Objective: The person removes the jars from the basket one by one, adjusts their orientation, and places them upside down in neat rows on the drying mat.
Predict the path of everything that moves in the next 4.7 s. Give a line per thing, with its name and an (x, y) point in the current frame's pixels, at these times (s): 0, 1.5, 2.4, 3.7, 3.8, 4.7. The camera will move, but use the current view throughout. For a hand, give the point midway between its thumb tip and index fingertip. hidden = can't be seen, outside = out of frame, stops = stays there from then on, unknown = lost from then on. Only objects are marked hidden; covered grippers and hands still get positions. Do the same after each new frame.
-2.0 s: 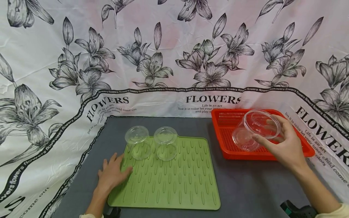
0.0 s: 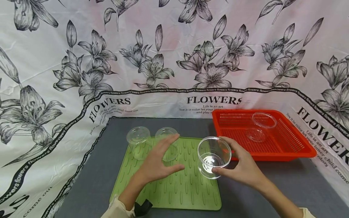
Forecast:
clear plastic jar: (213, 157) (195, 165) (198, 164) stops
left hand: (185, 150) (197, 161) (193, 158) (200, 161) (201, 163) (196, 163)
right hand: (217, 153) (203, 160) (207, 164) (203, 166) (203, 166) (205, 163)

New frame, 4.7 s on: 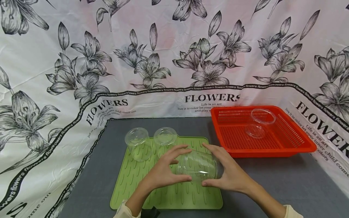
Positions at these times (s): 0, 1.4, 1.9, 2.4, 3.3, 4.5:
clear plastic jar: (196, 166) (193, 155) (194, 154) (203, 147) (200, 143) (196, 144)
left hand: (195, 163) (181, 150) (179, 150) (173, 161) (170, 185) (169, 188)
right hand: (204, 162) (210, 153) (211, 151) (216, 145) (206, 138) (200, 138)

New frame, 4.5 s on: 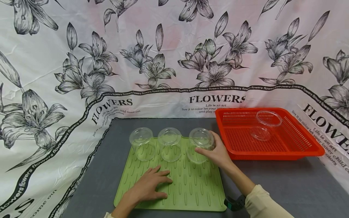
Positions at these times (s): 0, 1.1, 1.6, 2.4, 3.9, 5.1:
right hand: (204, 139) (203, 137) (205, 134) (234, 120) (276, 113) (276, 119)

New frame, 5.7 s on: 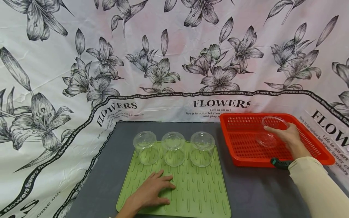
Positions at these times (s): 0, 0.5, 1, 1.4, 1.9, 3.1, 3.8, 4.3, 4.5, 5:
clear plastic jar: (271, 132) (274, 132) (280, 129) (279, 128) hidden (260, 129) (249, 136) (244, 140) (243, 141) (238, 145)
left hand: (176, 194) (176, 194) (176, 194) (176, 194) (176, 194) (176, 194) (176, 193) (178, 185) (180, 183) (183, 179)
right hand: (280, 124) (284, 124) (288, 122) (286, 120) unknown

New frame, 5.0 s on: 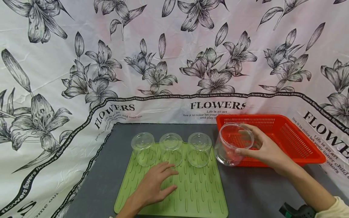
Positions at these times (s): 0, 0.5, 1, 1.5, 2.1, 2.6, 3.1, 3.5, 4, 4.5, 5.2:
clear plastic jar: (233, 144) (227, 149) (216, 155) (207, 158) (201, 163) (200, 165) (200, 166) (199, 166) (199, 166) (200, 168) (199, 171)
left hand: (180, 179) (185, 170) (190, 159) (200, 156) (202, 159) (200, 161) (194, 160) (192, 158) (190, 158) (193, 159) (201, 167)
right hand: (239, 135) (232, 141) (220, 147) (211, 152) (205, 159) (206, 160) (212, 162) (210, 165) (209, 165) (208, 167) (205, 170)

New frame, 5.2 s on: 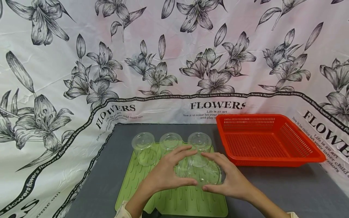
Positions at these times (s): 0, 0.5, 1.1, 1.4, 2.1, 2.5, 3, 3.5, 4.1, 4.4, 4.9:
clear plastic jar: (198, 170) (198, 169) (191, 166) (188, 163) (188, 162) (189, 163) (190, 166) (190, 168) (189, 168) (189, 168) (191, 169)
left hand: (200, 166) (198, 166) (184, 159) (179, 157) (179, 157) (181, 159) (191, 167) (190, 169) stops
right hand: (204, 169) (203, 168) (211, 165) (210, 164) (208, 162) (208, 162) (203, 164) stops

